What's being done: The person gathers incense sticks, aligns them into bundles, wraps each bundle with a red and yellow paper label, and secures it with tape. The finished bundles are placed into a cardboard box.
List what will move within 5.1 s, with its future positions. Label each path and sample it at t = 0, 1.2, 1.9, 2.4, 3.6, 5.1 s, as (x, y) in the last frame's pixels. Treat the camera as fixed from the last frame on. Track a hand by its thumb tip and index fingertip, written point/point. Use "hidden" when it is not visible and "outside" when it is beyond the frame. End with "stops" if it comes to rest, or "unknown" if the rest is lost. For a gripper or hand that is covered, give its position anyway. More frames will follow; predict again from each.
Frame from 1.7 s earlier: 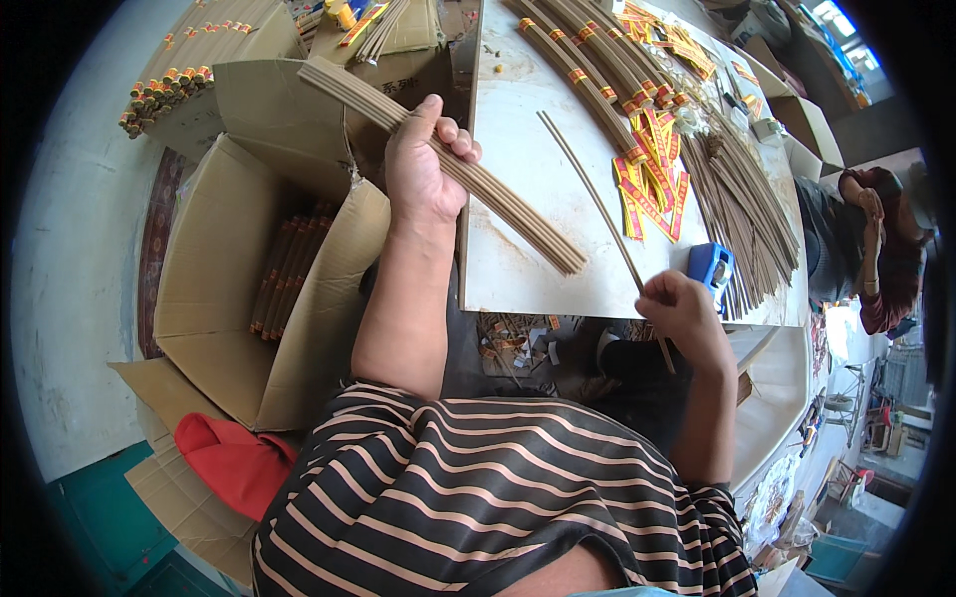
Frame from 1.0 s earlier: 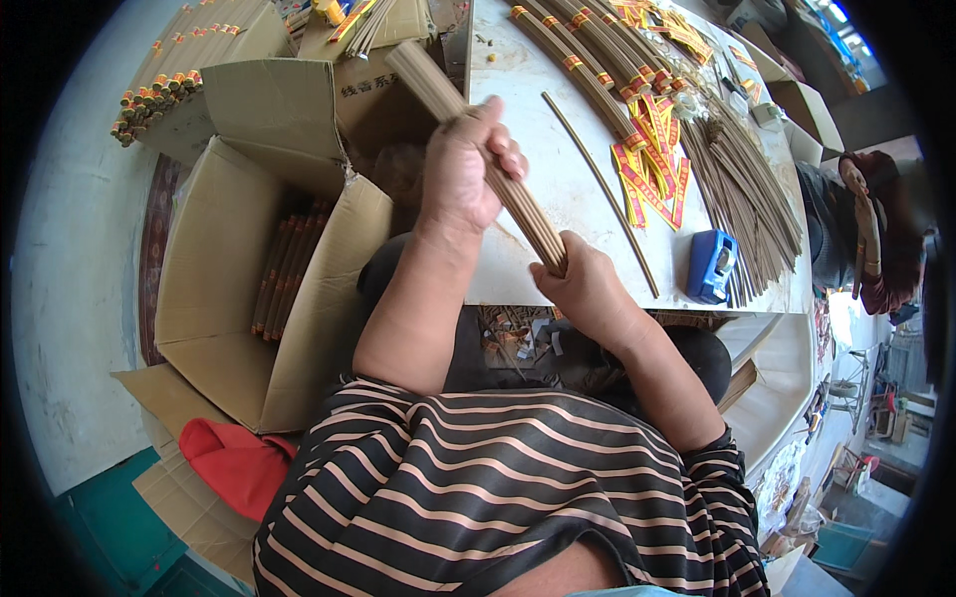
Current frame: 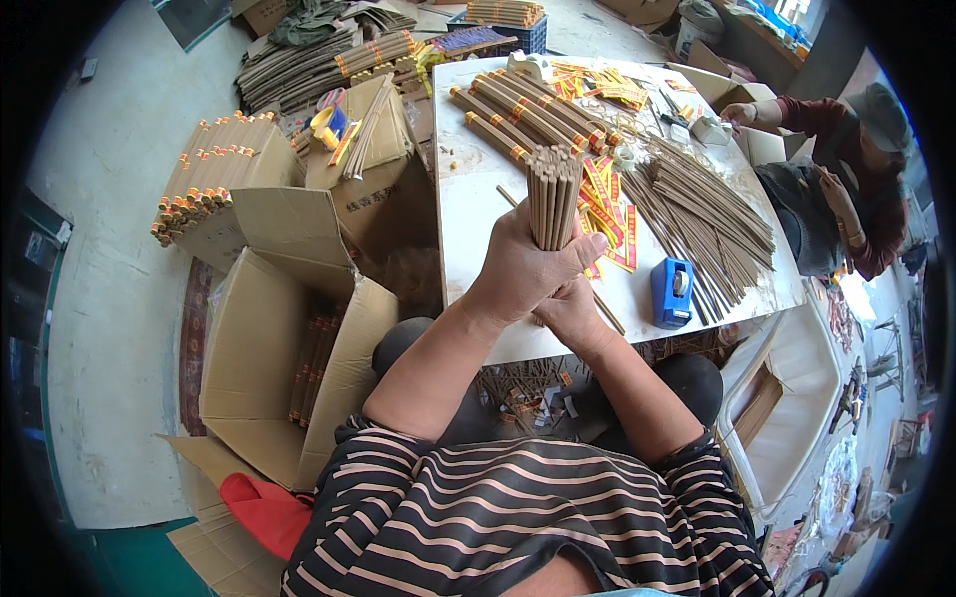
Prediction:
bundle of brown incense sticks: (551, 216) (472, 252) (507, 231) (512, 235) (501, 228) (520, 356)
left hand: (596, 245)/(572, 236) (496, 193)/(492, 217) (591, 247)/(554, 254) (578, 253)/(548, 264) (573, 281)/(542, 288) (545, 382)/(540, 373)
right hand: (515, 293)/(513, 280) (507, 341)/(528, 342) (503, 311)/(513, 301) (504, 306)/(509, 293) (498, 353)/(501, 340) (539, 369)/(541, 368)

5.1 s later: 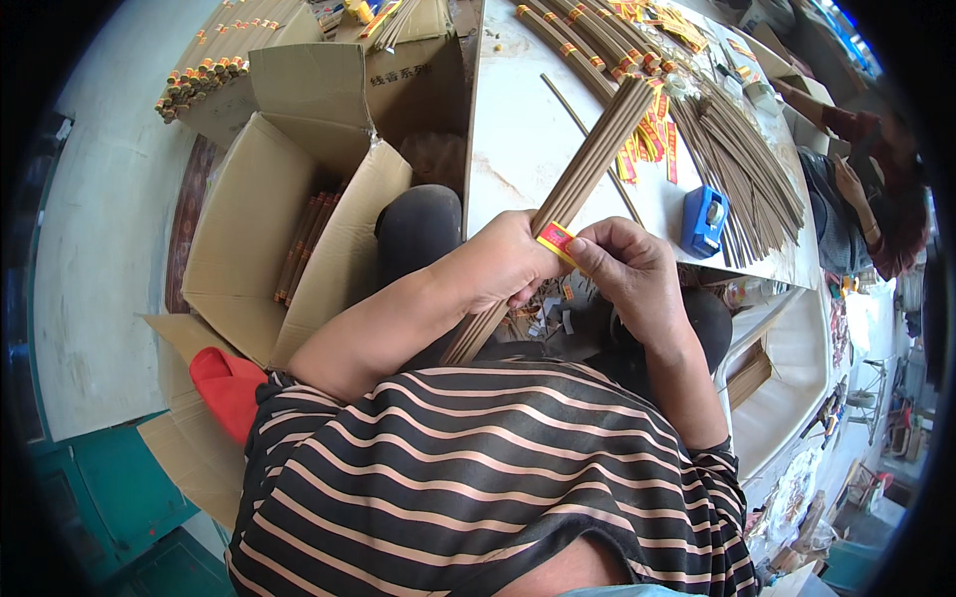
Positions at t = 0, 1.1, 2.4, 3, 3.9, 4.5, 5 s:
bundle of brown incense sticks: (550, 231) (581, 242) (563, 250) (563, 264) (585, 280) stops
red and yellow paper label: (556, 240) (659, 160) (560, 249) (559, 265) (577, 288) stops
left hand: (573, 265)/(567, 256) (596, 295)/(584, 279) (567, 300)/(562, 280) (577, 311)/(571, 298) (562, 279)/(571, 321) (563, 279)/(574, 322) (560, 275)/(571, 315)
right hand: (574, 244)/(573, 246) (618, 169)/(607, 184) (565, 254)/(574, 285) (561, 270)/(573, 298) (573, 298)/(577, 322) (574, 300)/(579, 324) (576, 291)/(595, 293)

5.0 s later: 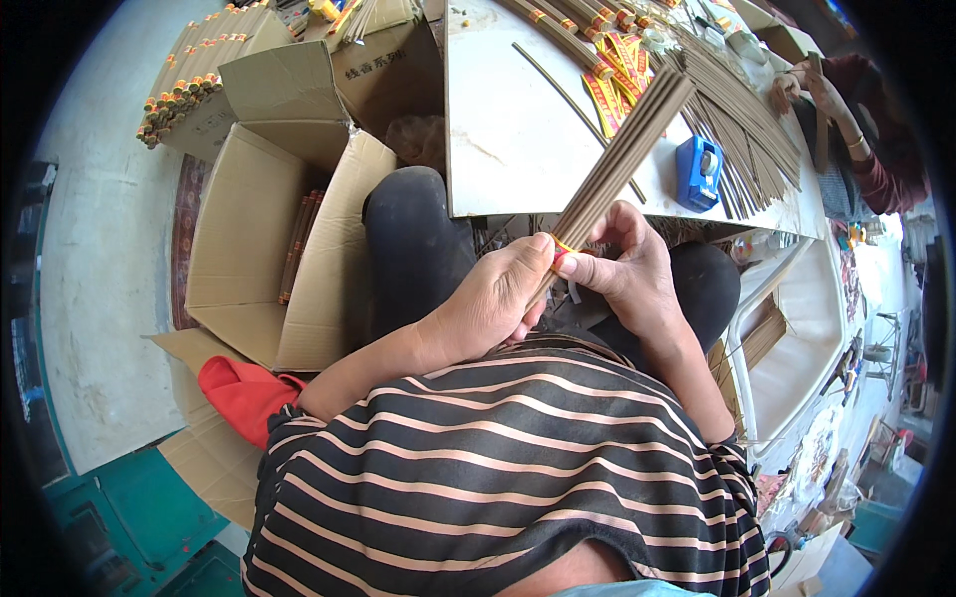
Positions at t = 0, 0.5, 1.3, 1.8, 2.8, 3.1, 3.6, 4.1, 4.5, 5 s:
bundle of brown incense sticks: (568, 242) (572, 239) (598, 260) (604, 265) (602, 239) (598, 224) (589, 209) (587, 210) (583, 227) (584, 232)
red and yellow paper label: (560, 252) (568, 247) (588, 272) (588, 275) (588, 258) (584, 245) (580, 225) (581, 222) (577, 231) (569, 246)
left hand: (543, 236)/(562, 278) (554, 250)/(554, 234) (573, 260)/(551, 221) (577, 258)/(584, 310) (579, 265)/(588, 201) (559, 249)/(576, 195) (552, 238)/(569, 179) (562, 243)/(569, 177) (586, 261)/(574, 199) (583, 247)/(581, 264)
right hand: (562, 252)/(585, 253) (569, 263)/(569, 268) (590, 289)/(575, 255) (591, 296)/(581, 258) (600, 225)/(595, 223) (596, 215)/(591, 227) (582, 220)/(587, 217) (577, 226)/(586, 199) (586, 241)/(591, 207) (588, 254)/(589, 214)

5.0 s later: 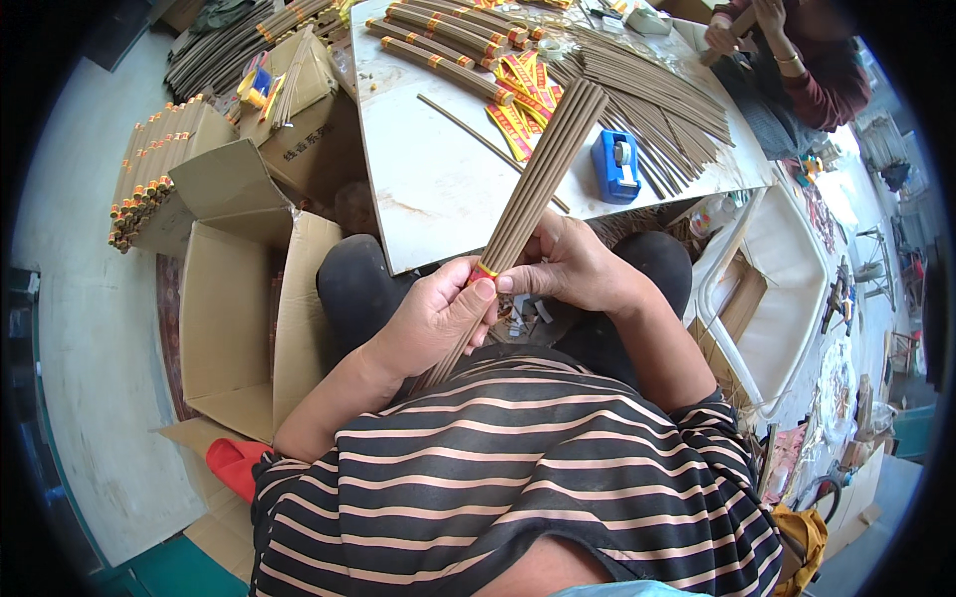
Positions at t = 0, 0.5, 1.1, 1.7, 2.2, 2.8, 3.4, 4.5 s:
bundle of brown incense sticks: (493, 261) (480, 205) (567, 184) (558, 188) (551, 189) (521, 195) (513, 208) (514, 210)
red and yellow paper label: (482, 278) (474, 216) (565, 187) (557, 189) (551, 193) (521, 196) (509, 211) (509, 220)
piece of clear tape: hidden hidden hidden hidden hidden (631, 193) (528, 213) hidden
left hand: (490, 276)/(502, 290) (485, 217)/(493, 228) (569, 186)/(576, 203) (560, 187)/(568, 207) (548, 191)/(559, 208) (518, 196)/(533, 211) (533, 231)/(532, 224) (515, 241)/(499, 208)
right hand: (499, 280)/(497, 243) (630, 149)/(625, 154) (628, 174)/(630, 180) (632, 189)/(631, 193) (632, 184)/(630, 191) (635, 181)/(630, 185) (536, 236)/(540, 248) (514, 230)/(537, 241)

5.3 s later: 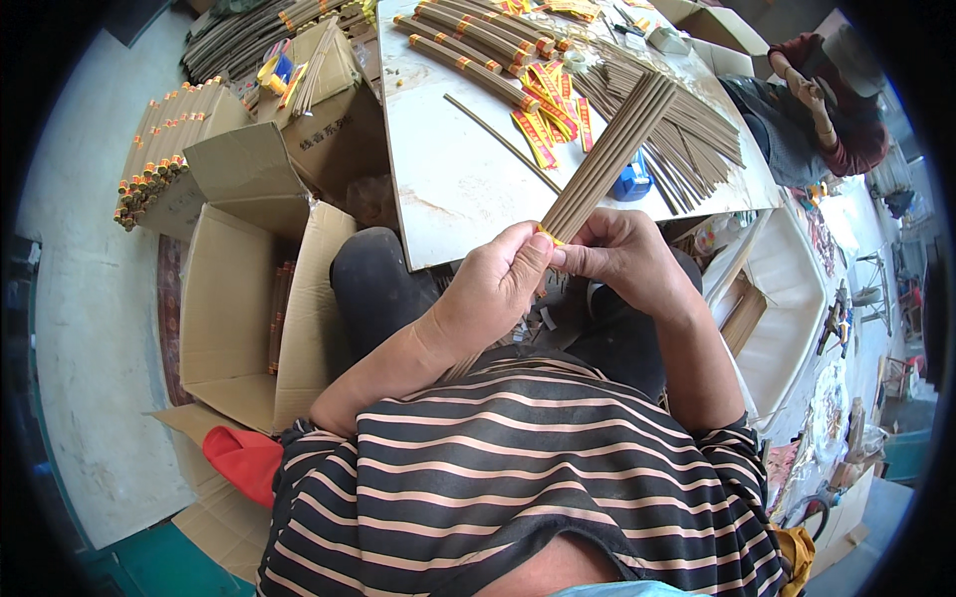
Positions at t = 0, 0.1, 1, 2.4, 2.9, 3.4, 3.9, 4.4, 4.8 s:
bundle of brown incense sticks: (556, 231) (556, 232) (548, 226) (563, 234) (562, 228) (533, 180) (536, 168) (457, 185) (457, 197)
red and yellow paper label: (548, 239) (550, 242) (541, 243) (548, 264) (542, 264) (527, 203) (528, 200) (482, 224) (487, 242)
left hand: (549, 241)/(555, 258) (546, 237)/(559, 262) (520, 218)/(553, 207) (528, 232)/(572, 199) (522, 226)/(572, 200) (501, 183)/(544, 199) (503, 182)/(542, 193) (435, 66)/(427, 72) (366, 24)/(380, 58)
right hand: (550, 256)/(565, 258) (551, 257)/(569, 259) (551, 251)/(556, 254) (569, 268)/(530, 228) (562, 250)/(527, 235) (560, 195)/(536, 178) (546, 218)/(511, 174) (478, 260)/(470, 229) (455, 256)/(470, 247)

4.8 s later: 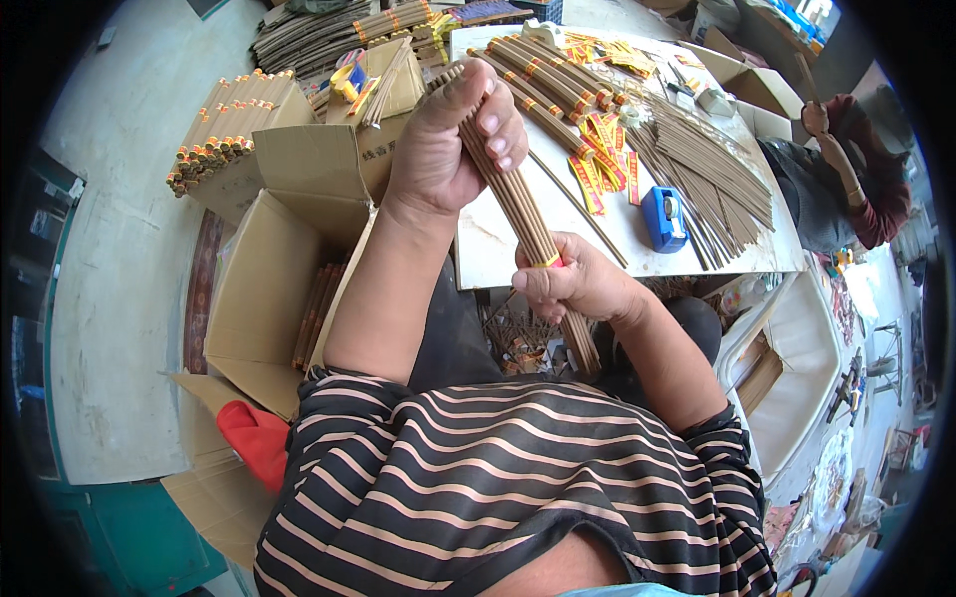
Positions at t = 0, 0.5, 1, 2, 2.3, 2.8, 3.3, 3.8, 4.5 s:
bundle of brown incense sticks: (527, 224) (528, 205) (542, 164) (559, 167) (552, 171) (575, 201) (567, 327) (486, 404) (509, 339)
red and yellow paper label: (547, 266) (546, 247) hidden hidden hidden hidden hidden (436, 440) hidden
left hand: (478, 63)/(485, 95) (537, 59)/(510, 84) (609, 98)/(570, 63) (635, 167)/(594, 168) (620, 168)/(597, 171) (657, 236)/(608, 202) (588, 343)/(588, 309) (542, 333)/(556, 358) (533, 291)/(545, 325)
right hand: (513, 276)/(525, 272) (508, 264)/(521, 238) (502, 197)/(507, 185) (517, 211)/(515, 178) (505, 210)/(512, 165) (515, 281)/(510, 217) (568, 298)/(581, 292) (546, 311)/(543, 314) (541, 300)/(531, 288)

